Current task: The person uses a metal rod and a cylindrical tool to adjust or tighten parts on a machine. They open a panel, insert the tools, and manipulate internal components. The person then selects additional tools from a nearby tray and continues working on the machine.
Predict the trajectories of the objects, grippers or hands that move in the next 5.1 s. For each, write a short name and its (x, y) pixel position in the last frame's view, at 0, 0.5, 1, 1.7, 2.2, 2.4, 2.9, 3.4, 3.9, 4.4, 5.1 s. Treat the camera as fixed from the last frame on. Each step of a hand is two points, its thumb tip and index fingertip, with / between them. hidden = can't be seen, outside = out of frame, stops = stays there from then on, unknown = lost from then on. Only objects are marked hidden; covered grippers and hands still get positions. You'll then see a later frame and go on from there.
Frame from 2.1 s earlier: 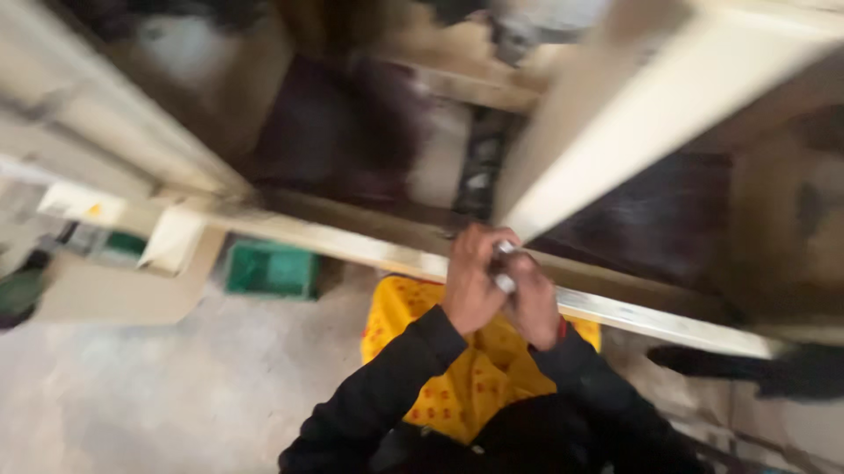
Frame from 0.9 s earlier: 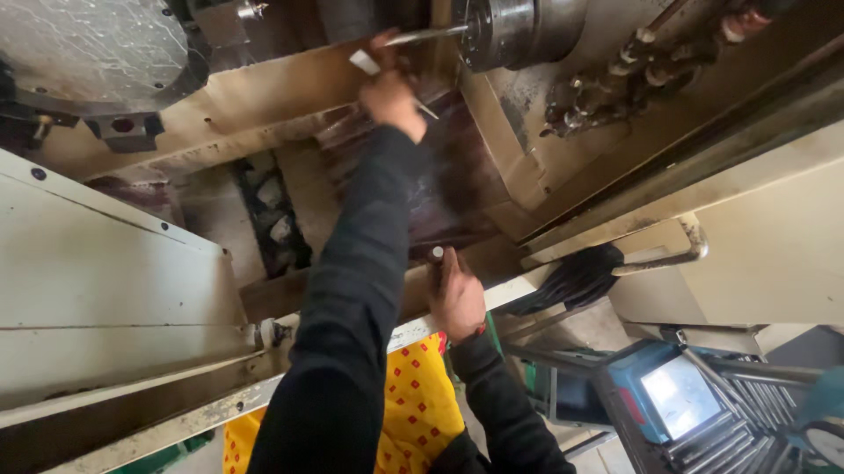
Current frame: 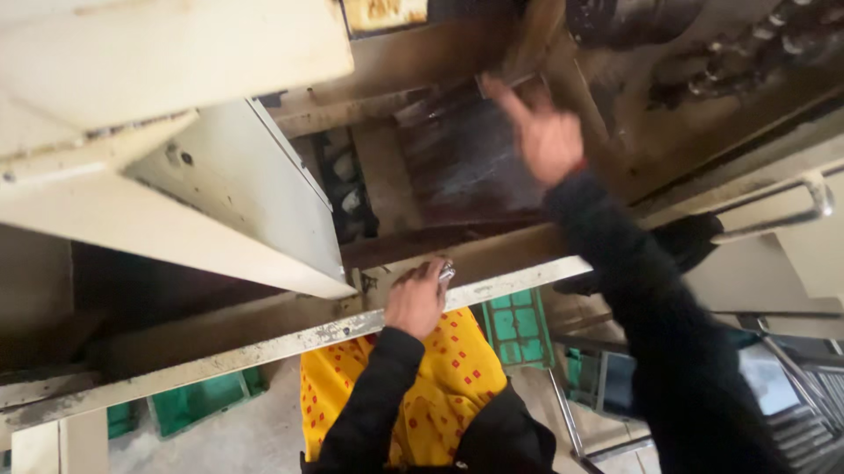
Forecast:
machined steel rod: (443, 278) (444, 278) (447, 281) (448, 279) (451, 280) (451, 279) (449, 268) (448, 264) (455, 273) (459, 272) (454, 280)
machined steel rod: (447, 270) (448, 267) (450, 270) (451, 270) (451, 271) (452, 270) (446, 256) (445, 253) (455, 265) (459, 268) (455, 276)
cream sliding machine door: (798, 224) (798, 224) (798, 224) (798, 224) (798, 224) (798, 224) (798, 224) (798, 224) (798, 224) (798, 224) (742, 236)
left hand: (443, 279)/(439, 262) (443, 285)/(439, 264) (446, 284)/(442, 263) (446, 288)/(442, 271) (450, 283)/(445, 264) (450, 286)/(446, 269) (448, 271)/(446, 255) (446, 269)/(442, 254) (450, 280)/(446, 266) (460, 274)/(455, 259) (452, 282)/(450, 264)
right hand: (525, 126)/(496, 86) (556, 35)/(528, 10) (608, 71)/(562, 16) (587, 42)/(587, 18) (513, 49)/(525, 34) (485, 30)/(495, 19) (412, 31)/(423, 26) (412, 20)/(424, 19) (636, 59)/(640, 61) (776, 218)/(771, 220) (660, 243)/(710, 235)

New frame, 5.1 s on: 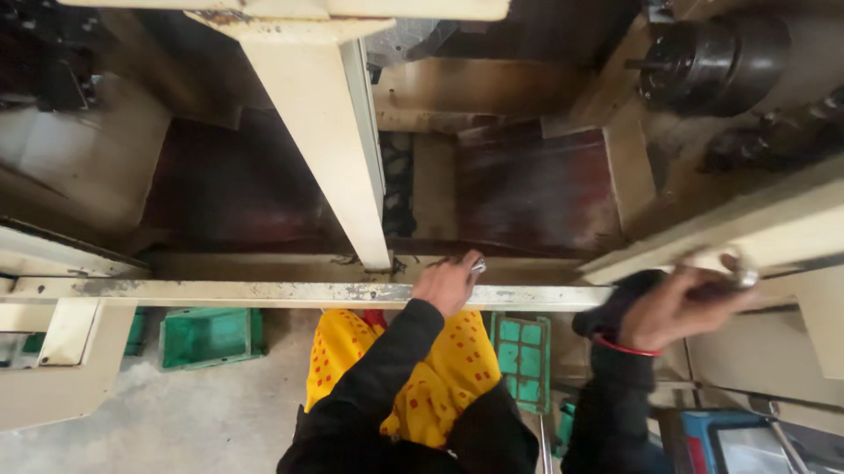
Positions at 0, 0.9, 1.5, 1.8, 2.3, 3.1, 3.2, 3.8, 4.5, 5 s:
machined steel rod: (476, 270) (147, 380) outside outside (16, 360) (309, 248) (366, 244) (439, 316) (645, 280) (643, 247)
machined steel rod: (479, 265) hidden hidden hidden hidden hidden hidden (459, 316) (706, 457) outside
cream sliding machine door: (778, 257) (493, 174) (484, 178) (505, 167) (553, 186) (608, 192) (627, 209) (494, 155) stops
cream sliding machine door: (40, 253) (40, 253) (40, 253) (40, 253) outside (210, 181) (228, 180) (255, 163) (255, 163) hidden
black cloth: (620, 305) (367, 320) (341, 329) (362, 320) (377, 302) (459, 273) (474, 266) (479, 242) stops
left hand: (473, 272)/(475, 255) (159, 380)/(137, 364) outside outside outside (332, 246)/(322, 242) (388, 247)/(382, 238) (458, 305)/(462, 289) (639, 298)/(647, 290) (630, 253)/(639, 245)
right hand: (691, 260)/(743, 260) (397, 245)/(401, 241) (372, 250)/(383, 243) (384, 250)/(389, 241) (397, 242)/(398, 250) (440, 246)/(439, 232) (450, 242)/(449, 227) (479, 355)/(495, 304) (705, 473)/(706, 473) (833, 443)/(842, 445)

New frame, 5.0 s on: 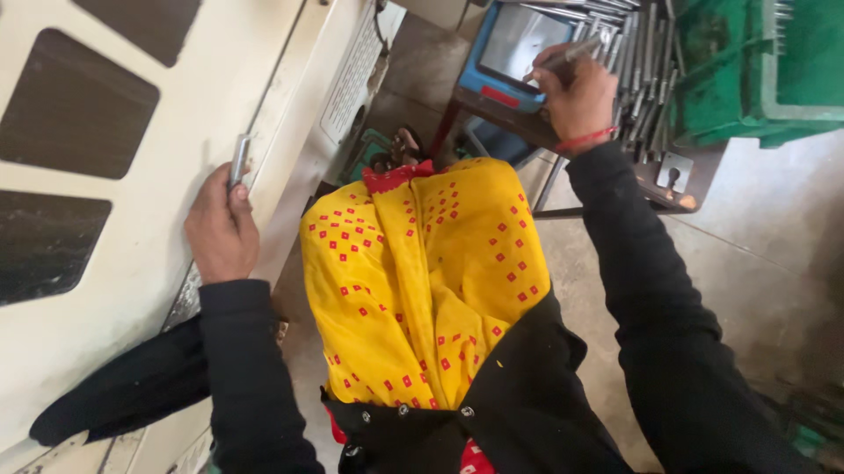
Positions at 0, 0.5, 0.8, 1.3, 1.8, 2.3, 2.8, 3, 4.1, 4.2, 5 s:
machined steel rod: (239, 165) (251, 160) (252, 162) (248, 160) (253, 161) (256, 164) (253, 166) (256, 172) (253, 203) (211, 190) (227, 184)
machined steel rod: (564, 59) (558, 41) (563, 42) (564, 35) (575, 17) (578, 17) (575, 9) (566, 15) (541, 73) (545, 47) (536, 41)
left hand: (239, 188)/(234, 167) (248, 185)/(239, 162) (250, 185)/(240, 164) (245, 185)/(237, 162) (251, 185)/(240, 163) (254, 188)/(242, 165) (250, 188)/(241, 167) (252, 194)/(245, 174) (271, 195)/(275, 180) (236, 197)/(238, 181) (240, 191)/(239, 179)
right hand: (539, 72)/(544, 66) (528, 66)/(544, 56) (531, 71)/(550, 64) (533, 66)/(551, 57) (543, 50)/(562, 40) (546, 52)/(566, 37) (538, 49)/(562, 34) (539, 43)/(552, 24) (521, 87)/(522, 79) (527, 66)/(530, 58) (509, 72)/(525, 65)

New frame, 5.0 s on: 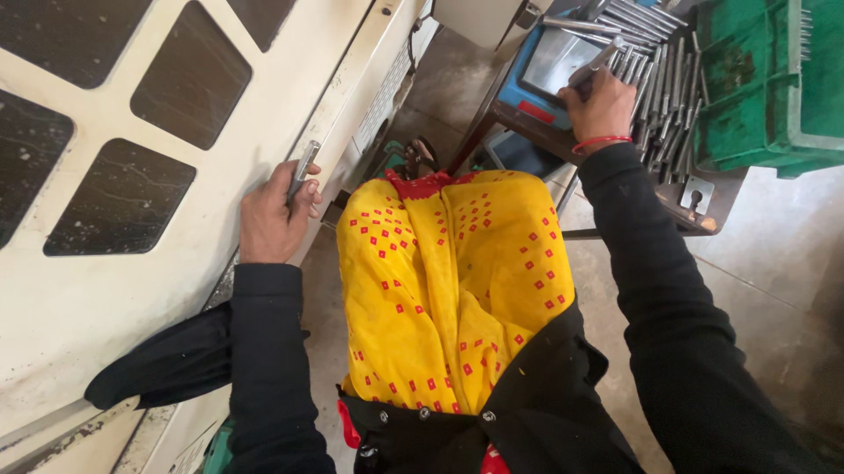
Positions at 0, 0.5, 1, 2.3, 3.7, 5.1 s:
machined steel rod: (302, 172) (303, 173) (303, 174) (304, 175) (307, 184) (645, 211)
machined steel rod: (593, 65) (598, 64) (607, 45) (594, 71) (599, 50) (654, 214)
left hand: (314, 180)/(312, 169) (314, 180)/(313, 170) (313, 182)/(311, 171) (314, 185)/(311, 171) (314, 193)/(314, 179) (504, 263)/(519, 263)
right hand: (564, 91)/(580, 86) (571, 85)/(586, 81) (575, 72)/(591, 68) (563, 97)/(576, 94) (567, 78)/(583, 68) (628, 230)/(627, 228)

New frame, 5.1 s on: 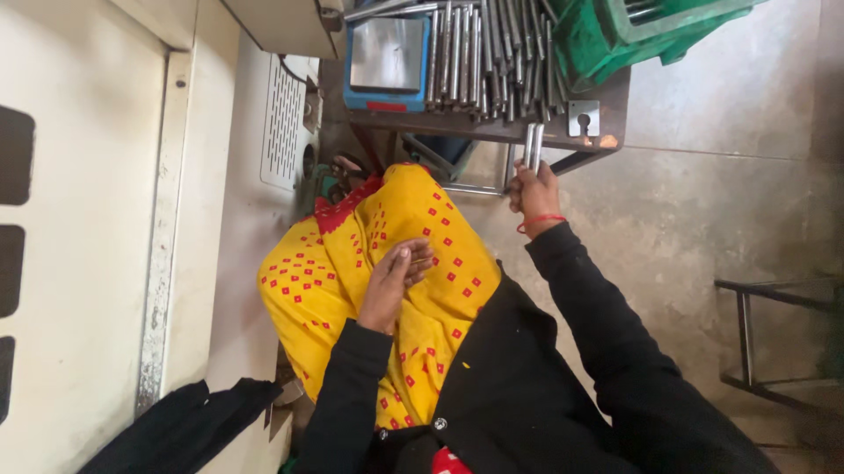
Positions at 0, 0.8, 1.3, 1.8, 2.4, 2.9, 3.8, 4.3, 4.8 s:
machined steel rod: (529, 149) (551, 149) (392, 259) (353, 306) (374, 301) (346, 321) (357, 321) (340, 323) (360, 325)
machined steel rod: (538, 149) (561, 149) (401, 252) (372, 295) (374, 295) (358, 307) (367, 300) (344, 304) (361, 303)
flat metal snap gauge: (583, 118) (456, 228) (388, 286) (390, 305) (385, 301) (391, 312) (392, 294) (388, 309) (392, 299)
left hand: (403, 252)/(423, 246) (398, 258)/(420, 255) (357, 279)/(359, 259) (339, 286)/(358, 291) (336, 292)/(350, 299) (328, 294)/(350, 301) (326, 292)/(350, 304) (327, 298)/(346, 301) (334, 297)/(355, 302)
right hand: (522, 172)/(522, 171) (540, 175)/(539, 174) (404, 273)/(402, 272) (377, 310)/(373, 294) (366, 315)/(367, 304) (365, 324)/(361, 312) (357, 337)/(357, 309) (357, 323)/(348, 303) (354, 345)/(359, 319)

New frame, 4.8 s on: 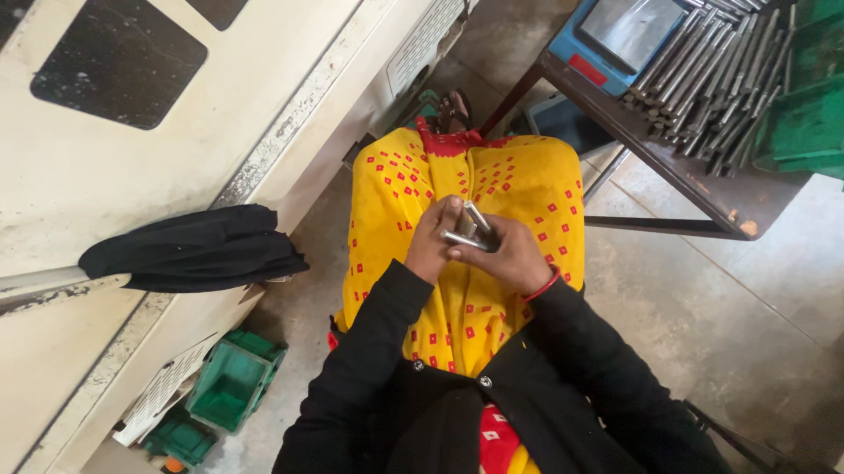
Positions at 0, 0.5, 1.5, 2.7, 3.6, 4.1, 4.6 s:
machined steel rod: (467, 241) (448, 227) (682, 177) hidden hidden hidden hidden
machined steel rod: (480, 221) (480, 222) (690, 185) hidden hidden hidden hidden
flat metal snap gauge: (463, 228) (450, 230) (469, 203) (458, 201) (456, 200) (457, 201) (503, 195)
pair of steel rod blanks: hidden hidden hidden hidden (801, 64) (825, 32) (638, 111)
left hand: (454, 200)/(463, 215) (440, 194)/(449, 214) (465, 169)/(473, 189) (452, 170)/(460, 189) (449, 171)/(460, 187) (451, 170)/(460, 186) (488, 176)/(502, 175)
right hand: (453, 256)/(466, 234) (467, 242)/(467, 220) (693, 166)/(687, 154) outside (802, 61)/(814, 63) (812, 40)/(820, 60) (625, 171)/(627, 168)

